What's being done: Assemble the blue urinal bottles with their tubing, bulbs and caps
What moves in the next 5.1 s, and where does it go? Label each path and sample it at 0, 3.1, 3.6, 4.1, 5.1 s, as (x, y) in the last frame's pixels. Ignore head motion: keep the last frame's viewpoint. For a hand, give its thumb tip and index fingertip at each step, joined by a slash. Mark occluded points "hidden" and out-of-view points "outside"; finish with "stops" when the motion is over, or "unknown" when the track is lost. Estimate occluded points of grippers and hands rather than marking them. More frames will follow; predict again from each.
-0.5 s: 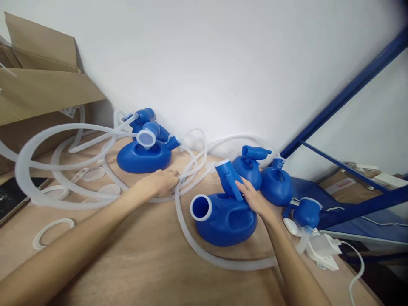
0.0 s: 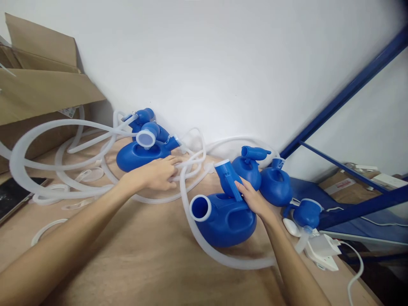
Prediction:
blue bulb funnel with handle: (229, 180) hidden (235, 179) (247, 180) (233, 173)
white corrugated tube with cap: (19, 174) (144, 177) (150, 188) (96, 218) (97, 184)
left hand: (173, 186)/(168, 184) (133, 174)/(142, 183) (151, 217)/(161, 168) (235, 173)/(233, 163) unknown

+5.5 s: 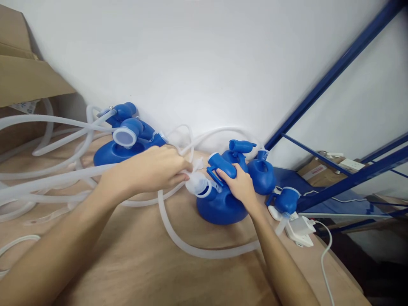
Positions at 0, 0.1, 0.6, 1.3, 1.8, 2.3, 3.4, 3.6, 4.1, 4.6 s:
blue urinal bottle: (222, 207) (222, 207) (226, 207) (226, 200) (229, 200) (230, 201) (225, 204) stops
white corrugated tube with cap: (64, 178) (72, 183) (80, 210) (112, 188) (130, 157) (136, 180) (117, 192) (117, 190) (117, 190) (119, 208)
left hand: (183, 176)/(186, 179) (184, 178)/(191, 179) (203, 196)/(212, 177) (198, 191)/(212, 190) (207, 210)/(214, 190) (212, 200)/(209, 183) (208, 185)/(207, 184) (207, 184)/(207, 183) (207, 184)/(204, 185) (207, 183)/(204, 185)
right hand: (218, 169)/(226, 169) (218, 169)/(225, 170) (227, 173)/(228, 166) (221, 172)/(224, 173) (221, 171)/(226, 175) (222, 169)/(229, 174) (217, 171)/(223, 176) stops

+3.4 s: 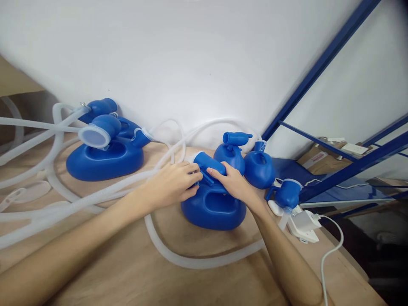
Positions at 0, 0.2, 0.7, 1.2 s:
white corrugated tube with cap: (83, 203) (83, 201) (83, 201) (88, 221)

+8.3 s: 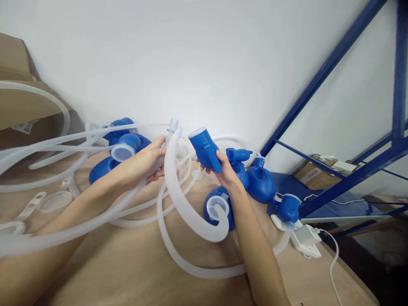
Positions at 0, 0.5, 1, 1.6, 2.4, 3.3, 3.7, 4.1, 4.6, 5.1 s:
blue bulb funnel with handle: (207, 150) (241, 136) (236, 143) (235, 144) (229, 170) (220, 169) (218, 169) (214, 171) (219, 178) (233, 184)
white corrugated tube with cap: (96, 223) (95, 225) (111, 230) (98, 228) (93, 224) (99, 215) (109, 216) (102, 217) (101, 225) (96, 245)
left hand: (175, 154)/(176, 147) (157, 134)/(157, 127) (190, 175)/(188, 183) (183, 160)/(179, 154) (179, 164)/(179, 155) (178, 156)/(159, 170) (180, 154)/(151, 183) (184, 158)/(169, 172) (188, 171)/(180, 169) (200, 187)/(181, 182)
right hand: (215, 148)/(201, 154) (241, 143)/(237, 141) (233, 145)/(231, 137) (222, 151)/(234, 128) (229, 190)/(229, 154) (240, 169)/(224, 148) (232, 165)/(222, 158) (234, 169)/(212, 154) (238, 180)/(212, 160) (235, 203)/(222, 169)

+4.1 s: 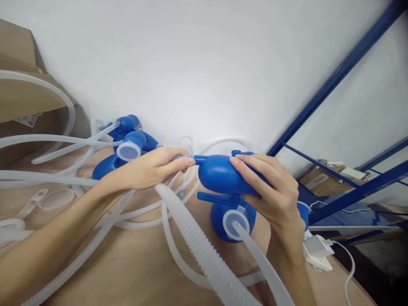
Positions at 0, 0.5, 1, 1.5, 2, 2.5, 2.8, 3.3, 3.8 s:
blue bulb funnel with handle: (229, 176) (234, 184) (249, 191) (244, 177) (252, 181) (247, 177) (245, 175) (250, 160) (246, 169)
white corrugated tube with cap: (108, 224) (107, 230) (102, 255) (134, 228) (131, 239) (121, 247) (122, 246) (146, 239) (155, 239)
left hand: (197, 160)/(179, 174) (200, 174)/(189, 171) (213, 192)/(191, 185) (204, 171)/(197, 177) (205, 185)/(196, 184) (211, 188)/(196, 180) (211, 187)/(197, 179) (200, 162)/(200, 155) (204, 164)/(203, 176)
right hand: (249, 174)/(231, 158) (253, 187)/(229, 164) (252, 212)/(236, 174) (252, 191)/(250, 162) (261, 181)/(257, 163) (257, 174)/(248, 162) (250, 170)/(247, 161) (255, 166)/(261, 144) (248, 183)/(258, 144)

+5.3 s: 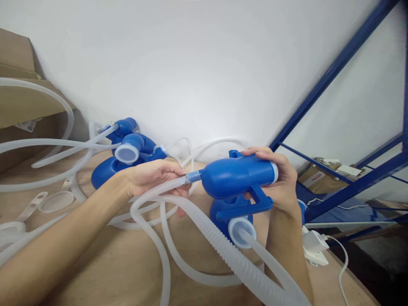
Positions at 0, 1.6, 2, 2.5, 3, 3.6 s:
blue bulb funnel with handle: (237, 177) (239, 183) (238, 181) (236, 180) (239, 177) (244, 171)
white corrugated tube with cap: (156, 240) hidden (166, 241) (166, 240) (166, 239) (163, 238)
right hand: (241, 197)/(255, 156) (244, 200)/(254, 173) (242, 196)/(251, 173) (240, 194)/(250, 170) (242, 192)/(254, 169) (241, 189)/(258, 164)

